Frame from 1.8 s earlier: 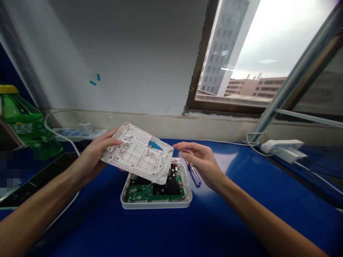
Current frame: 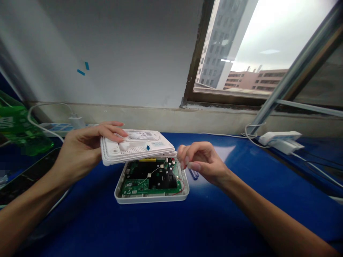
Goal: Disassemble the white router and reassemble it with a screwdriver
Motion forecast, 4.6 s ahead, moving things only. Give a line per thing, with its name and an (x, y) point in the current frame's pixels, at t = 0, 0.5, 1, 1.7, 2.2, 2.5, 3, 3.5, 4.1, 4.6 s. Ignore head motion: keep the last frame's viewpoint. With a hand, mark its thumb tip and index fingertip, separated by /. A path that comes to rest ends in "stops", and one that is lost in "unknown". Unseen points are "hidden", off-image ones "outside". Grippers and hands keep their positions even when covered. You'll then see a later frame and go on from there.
white perforated router cover: (137, 146) (141, 150) (142, 151) (142, 152) (142, 151) (142, 151) (144, 151) (150, 160) (156, 157) (154, 167)
left hand: (124, 144)/(121, 143) (130, 148)/(127, 149) (131, 149)/(130, 152) (132, 150)/(132, 152) (133, 150)/(131, 151) (134, 152)/(131, 150) (134, 153)/(130, 150) (135, 161)/(130, 155) (142, 159)/(145, 148) (141, 162)/(144, 152)
right hand: (190, 167)/(188, 164) (189, 172)/(192, 168) (188, 164)/(184, 159) (188, 170)/(186, 164) (178, 159)/(177, 159) (183, 141)/(175, 142) (185, 140)/(176, 139) (174, 192)/(166, 143) (184, 181)/(166, 150) (180, 193)/(164, 156)

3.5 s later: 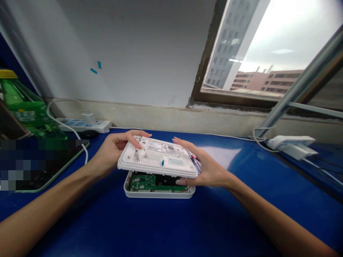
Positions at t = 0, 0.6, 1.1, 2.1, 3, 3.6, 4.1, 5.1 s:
white perforated router cover: (159, 157) (165, 155) (162, 164) (158, 172) stops
left hand: (145, 157)/(140, 151) (151, 156)/(153, 145) (149, 158)/(152, 149) (145, 182)/(155, 158) (141, 196)/(156, 159) (141, 198)/(157, 159) (139, 202)/(155, 159) (145, 200)/(159, 158)
right hand: (181, 189)/(174, 141) (191, 179)/(173, 148) (187, 190)/(171, 154) (178, 201)/(166, 161) (177, 200)/(166, 161) (175, 196)/(165, 162) stops

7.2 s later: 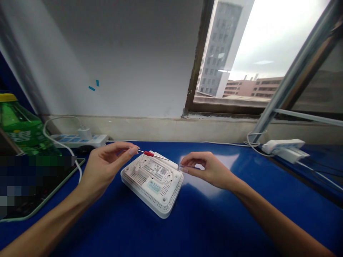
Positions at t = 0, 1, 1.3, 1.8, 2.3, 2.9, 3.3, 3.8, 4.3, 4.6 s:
translucent purple screwdriver handle: (190, 170) (187, 172) (188, 171) (188, 172) (187, 172) (179, 180) (179, 184) (215, 155) (216, 161) (215, 161)
screwdriver shaft with red collar: (148, 153) (136, 164) (153, 164) (160, 175) (160, 174) (162, 184) (164, 185) (200, 159) (203, 165) (201, 164)
left hand: (137, 150)/(137, 149) (141, 157)/(142, 155) (153, 168)/(156, 165) (157, 178)/(164, 175) (156, 177)/(162, 173) (159, 186)/(158, 185) (162, 189)/(160, 180) (153, 203)/(162, 166) (156, 192)/(162, 167) (156, 195)/(160, 165)
right hand: (182, 170)/(181, 167) (181, 174)/(179, 173) (181, 173)/(179, 172) (181, 175)/(179, 172) (181, 175)/(179, 173) (171, 185)/(167, 184) (167, 193)/(163, 187) (205, 160)/(202, 160) (210, 166)/(203, 166) (209, 165)/(202, 166)

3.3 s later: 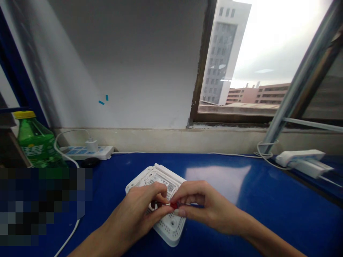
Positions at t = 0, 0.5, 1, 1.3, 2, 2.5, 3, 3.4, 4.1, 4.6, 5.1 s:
white perforated router cover: (158, 199) (161, 199) (163, 199) (166, 202) stops
white router body with circuit board: (158, 208) (161, 207) (163, 206) (166, 210) (168, 211) stops
translucent purple screwdriver handle: (189, 205) (225, 170) (227, 176) (226, 176) (226, 173) (222, 173) (217, 178) (216, 181) (218, 179) (200, 173) (189, 164)
screwdriver shaft with red collar: (173, 205) (209, 174) (213, 180) (211, 179) (210, 177) (203, 177) (197, 181) (196, 185) (199, 184) (192, 183) (189, 179)
small black screw: hidden (204, 184) (204, 184) (204, 184) (202, 180) (194, 178) (188, 183) (188, 187) (189, 188) hidden hidden
left hand: (171, 210)/(168, 199) (161, 226)/(169, 182) (163, 213)/(169, 182) (164, 216)/(166, 181) (165, 221)/(171, 186) stops
right hand: (176, 215)/(171, 208) (215, 175)/(211, 175) (221, 182)/(213, 182) (220, 181)/(212, 181) (218, 178)/(211, 178) (213, 179)/(206, 178) (208, 183)/(200, 182) (206, 187)/(199, 187) (208, 185)/(200, 180) (199, 181)/(192, 184) (182, 166)/(180, 162)

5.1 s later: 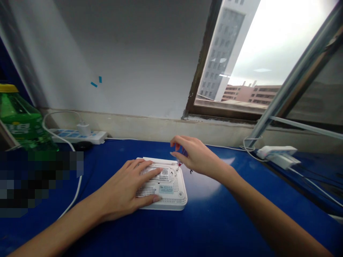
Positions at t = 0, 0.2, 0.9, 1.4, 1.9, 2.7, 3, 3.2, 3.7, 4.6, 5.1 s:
translucent purple screwdriver handle: (181, 151) (184, 153) (181, 156) (178, 157) (178, 158) (181, 157) (179, 157) (181, 156) (181, 157) (183, 156) (183, 155)
right hand: (174, 152)/(172, 149) (175, 155)/(179, 151) (182, 152)/(174, 143) (180, 154)/(170, 147) (177, 155)/(171, 150) (181, 154)/(173, 147) (179, 154)/(172, 146) (174, 157)/(171, 149) (176, 155)/(173, 150) (179, 155)/(176, 146) (177, 156)/(175, 148)

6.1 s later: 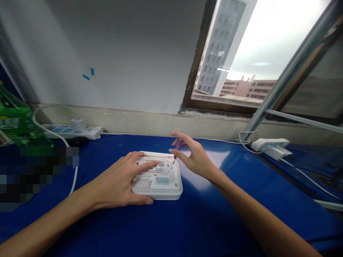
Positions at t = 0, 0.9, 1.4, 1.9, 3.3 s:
white router body with circuit board: (155, 183) (158, 175) (156, 175) (155, 180) (153, 183)
translucent purple screwdriver handle: (178, 145) (204, 130) (202, 131) (193, 140) (191, 140)
screwdriver shaft with red collar: (175, 156) (192, 147) (190, 146) (190, 154) (184, 160)
small black screw: (189, 163) (189, 163) (189, 163) (189, 163) (180, 171)
left hand: (149, 202)/(158, 162) (143, 180)/(160, 160) (145, 187)/(159, 158) (148, 195)/(154, 160) (153, 178)/(151, 158)
right hand: (172, 151)/(171, 137) (197, 135)/(201, 118) (195, 134)/(199, 122) (187, 145)/(187, 133) (182, 149)/(183, 132)

